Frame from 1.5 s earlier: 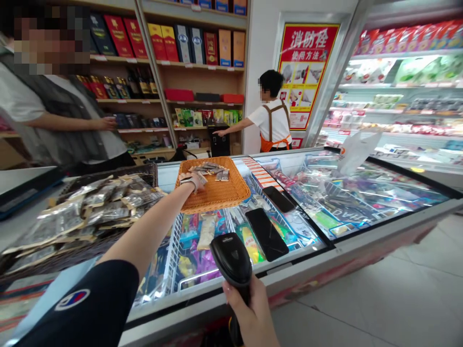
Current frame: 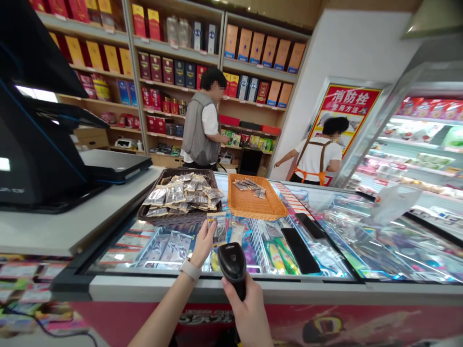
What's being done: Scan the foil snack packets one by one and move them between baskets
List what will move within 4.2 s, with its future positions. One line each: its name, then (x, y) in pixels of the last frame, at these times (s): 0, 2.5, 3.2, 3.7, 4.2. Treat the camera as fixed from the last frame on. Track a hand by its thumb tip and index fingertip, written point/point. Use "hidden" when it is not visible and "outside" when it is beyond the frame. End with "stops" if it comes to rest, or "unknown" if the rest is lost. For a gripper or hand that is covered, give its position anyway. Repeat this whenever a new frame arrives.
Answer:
black handheld barcode scanner: (233, 266) (260, 253) (271, 256) (280, 258) (250, 269)
foil snack packet: hidden hidden hidden (265, 189) (228, 230)
left hand: (216, 224)/(217, 225) (236, 183)/(233, 171) unknown
right hand: (225, 278)/(223, 278) (256, 262)/(251, 264) unknown

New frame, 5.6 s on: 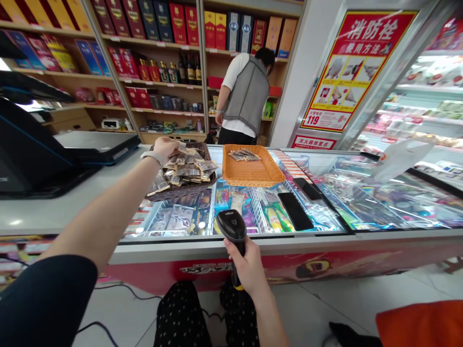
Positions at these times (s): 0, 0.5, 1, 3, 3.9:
black handheld barcode scanner: (232, 229) (242, 227) (259, 226) (260, 230) (227, 240)
orange wicker basket: (251, 166) (251, 166) (251, 166) (246, 175) (250, 173)
right hand: (226, 239)/(223, 240) (237, 235)/(233, 237) (255, 234)/(251, 233) (256, 240)/(252, 241) (219, 250)/(218, 250)

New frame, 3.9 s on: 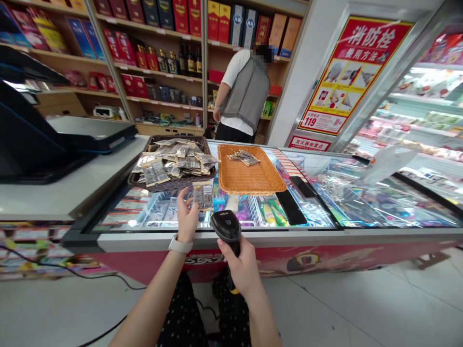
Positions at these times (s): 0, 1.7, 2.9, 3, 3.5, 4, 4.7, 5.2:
black handheld barcode scanner: (227, 230) (232, 228) (256, 224) (258, 224) (255, 228) (244, 235) (239, 230) (240, 230)
foil snack packet: (203, 195) (182, 146) hidden hidden hidden hidden hidden hidden
foil snack packet: hidden hidden (254, 165) (253, 167) (247, 170) (226, 194) (221, 196) (222, 196)
left hand: (198, 203)/(189, 189) (192, 148)/(188, 142) (255, 167)/(252, 163) (255, 169)/(251, 162) (253, 167)/(246, 165) (224, 187)/(218, 189) (219, 202)/(212, 203) (219, 202)/(213, 203)
right hand: (219, 239)/(217, 239) (227, 235)/(223, 238) (253, 234)/(254, 227) (254, 234)/(250, 230) (250, 237)/(245, 238) (236, 247)/(233, 245) (231, 241)/(229, 236) (233, 239)/(230, 239)

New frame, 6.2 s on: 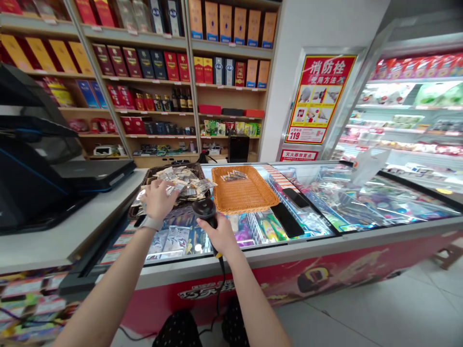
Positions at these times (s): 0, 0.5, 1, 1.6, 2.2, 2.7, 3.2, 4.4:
black handheld barcode scanner: (206, 213) (259, 212) (265, 218) (259, 225) (238, 244) (238, 243) (218, 232) (241, 233)
foil snack packet: hidden hidden (237, 172) (234, 193) (220, 217) (214, 213) (168, 166) hidden
left hand: (178, 189)/(174, 188) (238, 177)/(233, 174) (239, 168)/(234, 171) (227, 182)/(223, 184) (212, 206)/(211, 208) (204, 201)/(204, 204) (170, 163)/(165, 164) (173, 231)/(152, 221)
right hand: (197, 220)/(199, 219) (254, 216)/(251, 218) (261, 225)/(259, 225) (255, 231)/(250, 235) (233, 254)/(233, 262) (231, 252)/(232, 258) (211, 244)/(210, 244) (235, 243)/(231, 243)

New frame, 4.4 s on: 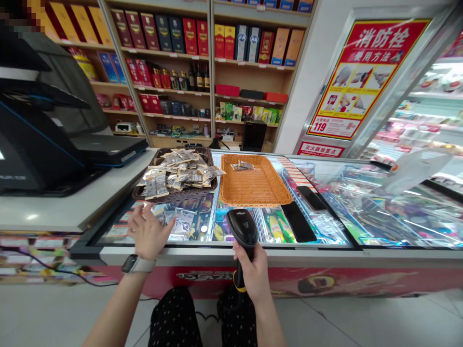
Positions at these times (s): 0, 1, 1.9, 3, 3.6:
black handheld barcode scanner: (243, 231) (245, 232) (251, 227) (266, 227) (253, 236)
foil snack packet: hidden hidden hidden (255, 161) (229, 186)
left hand: (174, 216)/(154, 203) (187, 161)/(185, 154) (219, 161)/(217, 153) (256, 168)/(247, 161) (230, 195)/(224, 187)
right hand: (234, 241)/(231, 240) (236, 242)/(232, 238) (243, 237)/(239, 234) (259, 235)/(255, 234) (244, 245)/(241, 242)

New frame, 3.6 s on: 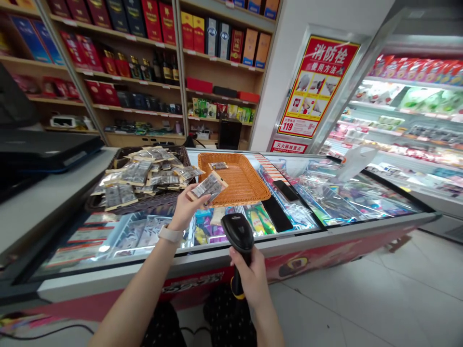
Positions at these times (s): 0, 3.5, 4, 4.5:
black handheld barcode scanner: (239, 235) (215, 225) (239, 228) (249, 230)
foil snack packet: (210, 187) (168, 155) hidden hidden
foil snack packet: (218, 166) (218, 166) (218, 166) (231, 171)
left hand: (212, 196)/(205, 188) (174, 157)/(174, 148) (224, 166)/(221, 164) (233, 175)/(229, 167)
right hand: (231, 246)/(228, 243) (207, 236)/(205, 239) (232, 242)/(240, 234) (244, 243)/(246, 243)

